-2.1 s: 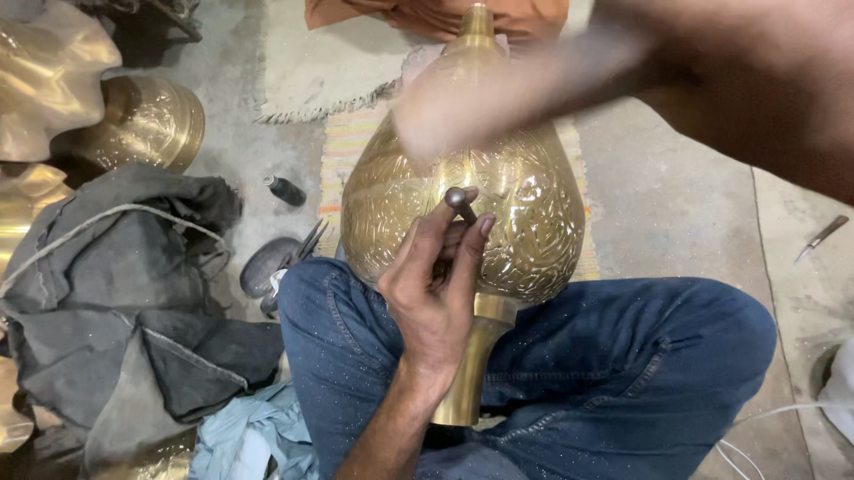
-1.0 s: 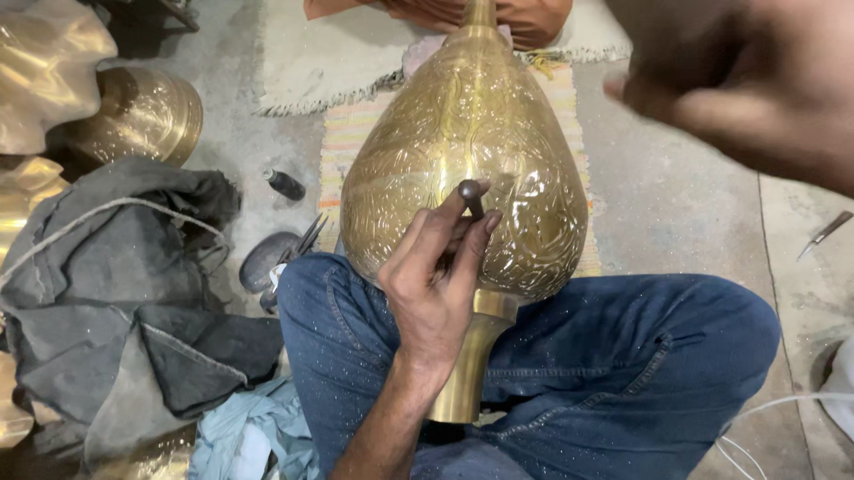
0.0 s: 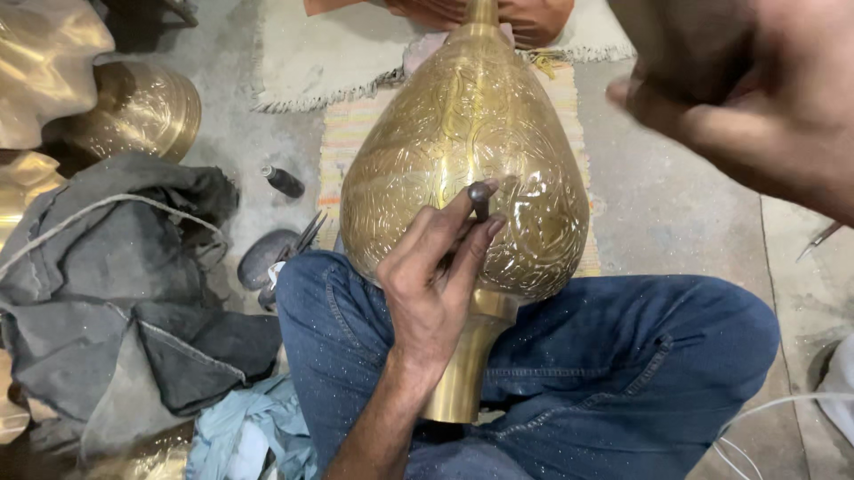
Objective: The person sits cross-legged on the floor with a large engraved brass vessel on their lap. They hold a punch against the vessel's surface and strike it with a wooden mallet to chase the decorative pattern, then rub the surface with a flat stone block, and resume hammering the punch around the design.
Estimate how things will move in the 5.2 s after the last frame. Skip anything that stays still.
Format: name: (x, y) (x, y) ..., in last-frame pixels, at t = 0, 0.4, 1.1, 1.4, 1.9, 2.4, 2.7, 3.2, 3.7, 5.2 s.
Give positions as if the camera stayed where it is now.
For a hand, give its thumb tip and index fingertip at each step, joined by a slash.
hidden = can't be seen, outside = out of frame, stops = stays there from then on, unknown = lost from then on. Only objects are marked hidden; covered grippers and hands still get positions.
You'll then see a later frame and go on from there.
metal chasing punch: (480, 201) (481, 206) (377, 191) (448, 196) (487, 199) (480, 203) (485, 206) (487, 205) (489, 198) (482, 192)
wooden bar mallet: (694, 40) (650, 95) (684, 135) (623, 176) (646, 130) (649, 46) (631, 79) (630, 108) (630, 113) (661, 32)
left hand: (488, 229)/(474, 194) (489, 231)/(477, 191) (408, 201)/(397, 176) (467, 219)/(443, 175) (500, 223)/(487, 189) (491, 222)/(475, 196) (492, 222)/(476, 192) (496, 222)/(484, 195) (495, 220)/(479, 188) (489, 224)/(476, 188)
right hand: (630, 104)/(652, 80) (648, 102)/(661, 73) (684, 151)/(714, 127) (623, 194)/(638, 170) (641, 146)/(645, 112) (649, 37)/(660, 17) (613, 78)/(642, 52) (611, 127)/(642, 88) (621, 121)/(633, 79) (665, 91)/(676, 66)

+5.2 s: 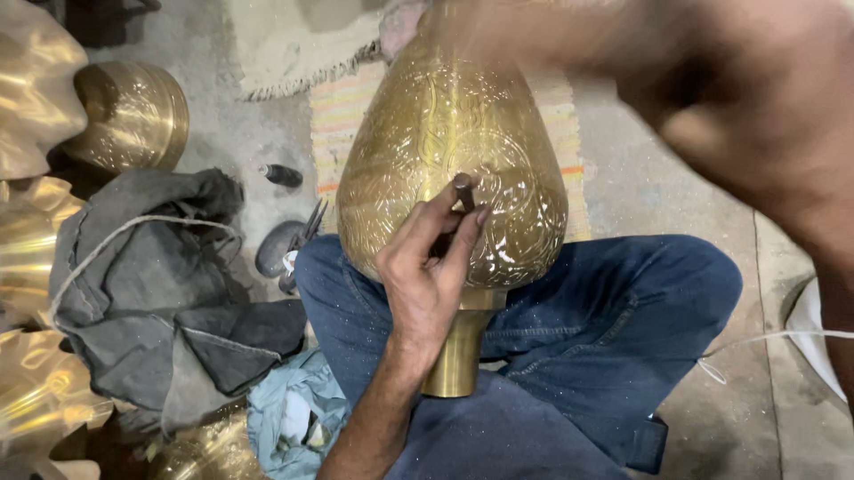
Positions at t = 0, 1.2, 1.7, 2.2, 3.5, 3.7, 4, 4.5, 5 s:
wooden bar mallet: (627, 33) (607, 112) (686, 61) (672, 61) (604, 120) (611, 131) (597, 133) (651, 74) (642, 82)
left hand: (475, 222)/(460, 189) (481, 220)/(469, 199) (480, 223)/(466, 188) (478, 225)/(463, 188) (476, 226)/(467, 210) (475, 224)/(468, 210) (476, 225)/(464, 196) (474, 224)/(461, 190) (478, 221)/(466, 183)
right hand: (632, 93)/(642, 69) (627, 111)/(632, 100) (618, 77)/(639, 72) (612, 94)/(628, 58) (615, 131)/(630, 110) (605, 129)/(621, 102) (601, 119)/(621, 111) (605, 123)/(629, 91) (625, 147)/(615, 121)

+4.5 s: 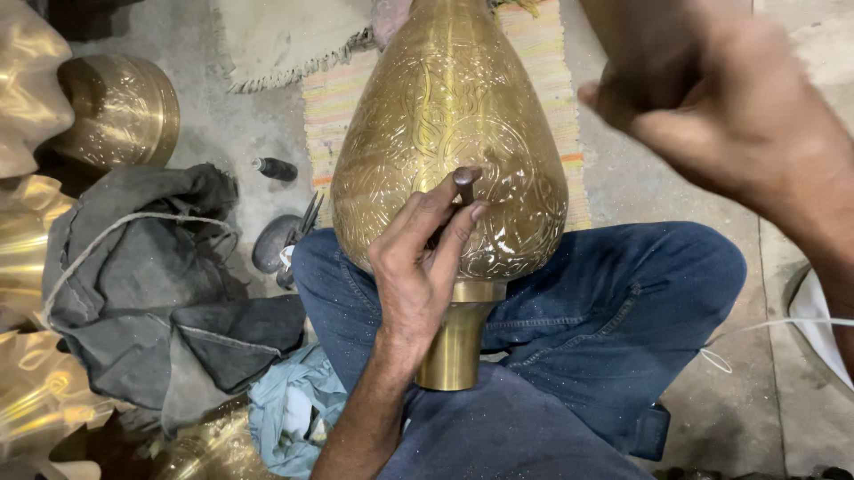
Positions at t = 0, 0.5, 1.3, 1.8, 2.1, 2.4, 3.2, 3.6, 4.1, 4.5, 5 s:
metal chasing punch: (466, 185) (470, 182) (473, 181) (477, 179) (480, 177) (407, 175) (452, 176) (453, 183) (452, 183) (447, 171) (445, 175)
wooden bar mallet: (654, 53) (645, 62) (636, 58) (674, 48) (685, 38) (665, 16) (575, 32) (584, 67) (575, 73) (543, 56) (586, 19)
left hand: (472, 214)/(458, 179) (475, 211)/(463, 173) (481, 211)/(468, 176) (483, 209)/(473, 178) (482, 210)/(468, 175) (432, 186)/(416, 149) (471, 201)/(451, 173) (470, 198)/(443, 173) (468, 198)/(450, 186) (467, 201)/(442, 173) (464, 198)/(443, 174)
right hand: (606, 107)/(631, 72) (627, 131)/(617, 104) (611, 127)/(624, 102) (605, 113)/(627, 73) (599, 97)/(619, 94) (628, 93)/(648, 63) (564, 61)/(568, 20) (572, 73)/(587, 37) (564, 77)/(570, 36) (563, 78)/(566, 36) (556, 62)/(567, 35)

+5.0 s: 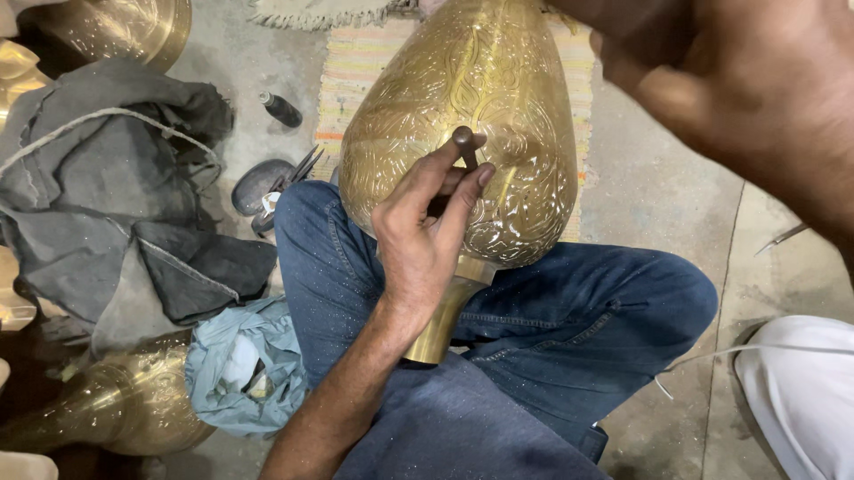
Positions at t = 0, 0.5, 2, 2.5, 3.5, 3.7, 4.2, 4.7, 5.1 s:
metal chasing punch: (467, 148) (463, 146) (458, 167) (452, 167) (455, 161) (463, 184) (466, 177) (465, 176) (461, 168)
wooden bar mallet: (647, 24) (623, 30) (595, 53) (608, 31) (595, 47) (601, 94) (594, 90) (585, 90) (582, 53)
left hand: (480, 176)/(465, 146) (477, 177)/(462, 144) (473, 191)/(456, 173) (472, 187)/(451, 155) (473, 187)/(457, 156) (477, 189)/(463, 169) (477, 188)/(463, 173) (479, 192)/(463, 168) (474, 193)/(457, 161)
right hand: (608, 59)/(625, 35) (624, 79)/(638, 46) (609, 87)/(623, 70) (614, 82)/(618, 42) (600, 66)/(605, 34) (623, 84)/(623, 66) (597, 82)/(614, 60) (589, 90)/(591, 51) (604, 94)/(603, 62)

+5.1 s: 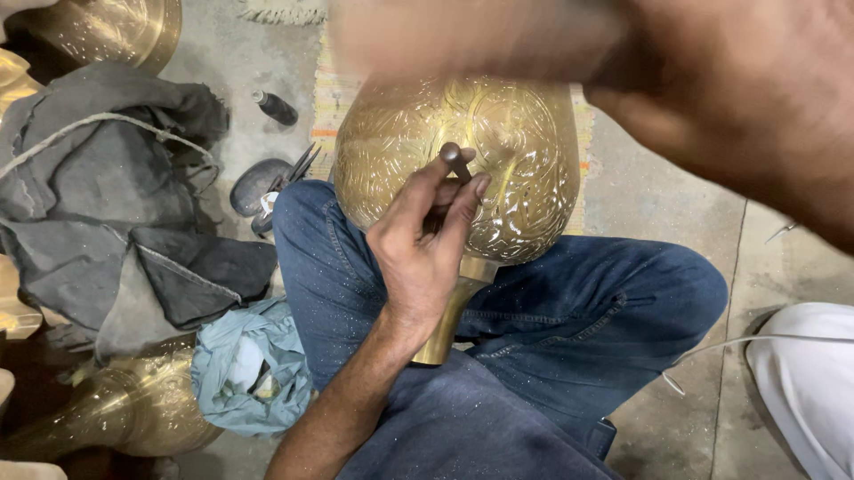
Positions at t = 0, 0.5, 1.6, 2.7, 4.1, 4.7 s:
metal chasing punch: (458, 164) (461, 172) (460, 172) (456, 177) (228, 164) hidden
wooden bar mallet: (580, 40) (595, 41) (584, 71) (612, 81) (793, 258) (643, 107)
flat gray stone block: hidden hidden hidden hidden (312, 176) (331, 156)
left hand: (473, 189)/(454, 157) (479, 193)/(462, 166) (475, 194)/(455, 166) (466, 192)/(453, 179) (249, 122)/(237, 112) (361, 131)/(334, 126)
right hand: (605, 83)/(603, 49) (586, 83)/(589, 26) (619, 80)/(625, 56) (613, 96)/(639, 55) (690, 202)/(754, 156) (581, 86)/(651, 27)

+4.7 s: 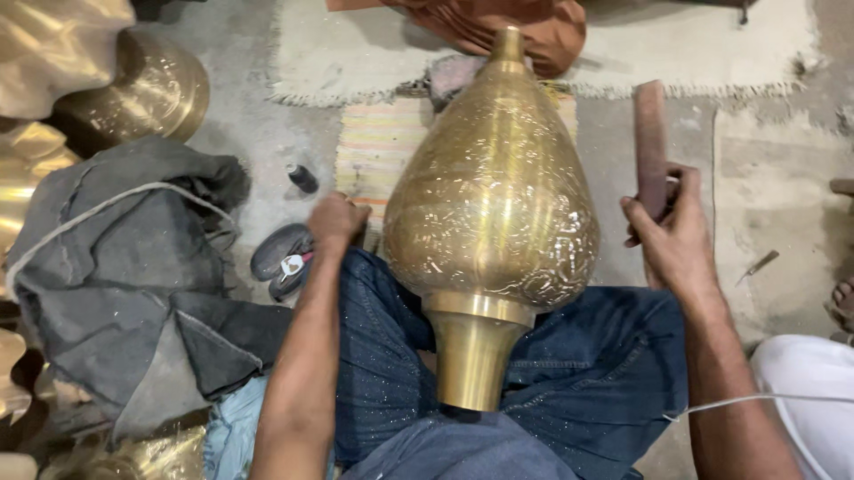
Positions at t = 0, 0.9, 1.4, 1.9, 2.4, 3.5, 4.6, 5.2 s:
wooden bar mallet: (651, 180) (618, 193) (601, 199) (601, 199) (601, 199) (601, 199) hidden hidden
flat gray stone block: (378, 220) (425, 187) (503, 231) (484, 237) (482, 242) (487, 234) stops
left hand: (389, 198)/(361, 194) (468, 199)/(412, 151) (482, 227)/(470, 198) (458, 275)/(468, 238) (466, 290)/(473, 249) (471, 286)/(476, 251) (475, 278)/(479, 239) (477, 275)/(479, 238)
right hand: (597, 164)/(644, 123) (580, 162)/(633, 87) (473, 279)/(521, 166) (468, 286)/(509, 184) (465, 292)/(508, 190) (475, 285)/(511, 183) (480, 275)/(513, 176) (478, 276)/(512, 179)

